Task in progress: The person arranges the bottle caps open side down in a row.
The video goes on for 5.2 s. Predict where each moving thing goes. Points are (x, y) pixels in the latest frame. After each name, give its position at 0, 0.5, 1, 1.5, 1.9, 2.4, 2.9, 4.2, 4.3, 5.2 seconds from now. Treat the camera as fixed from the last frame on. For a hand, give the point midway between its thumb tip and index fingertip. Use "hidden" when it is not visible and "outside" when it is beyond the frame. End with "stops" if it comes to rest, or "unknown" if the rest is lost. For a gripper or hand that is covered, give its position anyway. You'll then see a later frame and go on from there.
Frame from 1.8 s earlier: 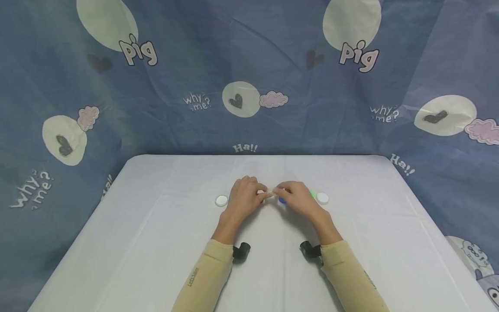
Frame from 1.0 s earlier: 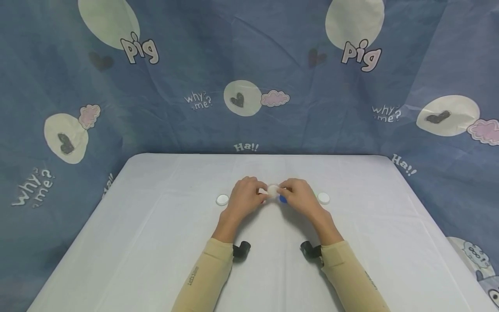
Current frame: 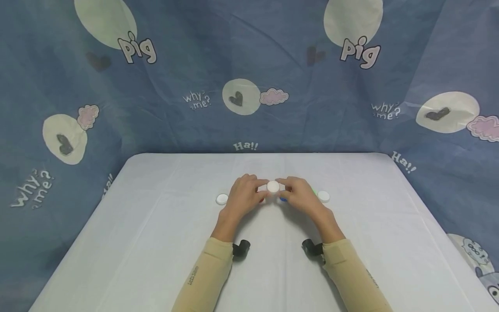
left hand: (264, 189) (263, 189) (262, 192) (262, 195) (261, 196) (260, 195) (254, 196) (250, 195) stops
right hand: (268, 186) (267, 189) (267, 192) (269, 195) (269, 196) (268, 193) (261, 194) (254, 193) stops

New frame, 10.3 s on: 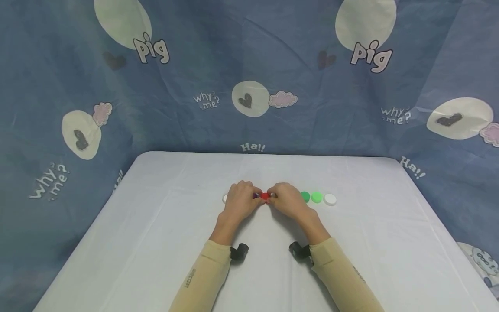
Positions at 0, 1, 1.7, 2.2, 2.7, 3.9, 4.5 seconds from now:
left hand: (256, 197) (242, 198) (244, 195) stops
right hand: (260, 198) (248, 198) (247, 195) stops

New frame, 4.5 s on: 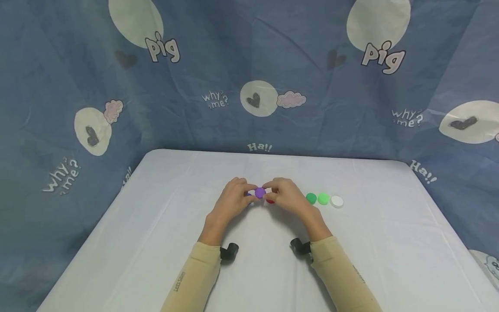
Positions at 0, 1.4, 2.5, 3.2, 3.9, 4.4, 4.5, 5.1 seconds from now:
left hand: (251, 194) (250, 197) (248, 197) (239, 197) (240, 196) (241, 196) (241, 194) (240, 192)
right hand: (255, 192) (256, 196) (253, 193) (243, 197) stops

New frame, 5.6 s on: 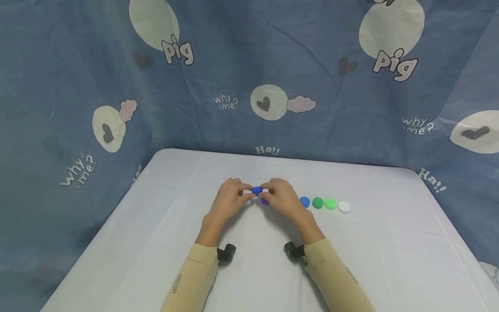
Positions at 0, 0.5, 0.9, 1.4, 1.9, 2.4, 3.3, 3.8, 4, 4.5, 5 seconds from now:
left hand: (247, 192) (247, 194) (248, 191) (249, 192) (247, 192) (246, 193) (246, 197) (245, 197) (245, 197) (242, 196) (232, 197)
right hand: (251, 191) (252, 194) (253, 194) (252, 197) (251, 191) (251, 192) (250, 197) (250, 198) (250, 197) (248, 193) (239, 195)

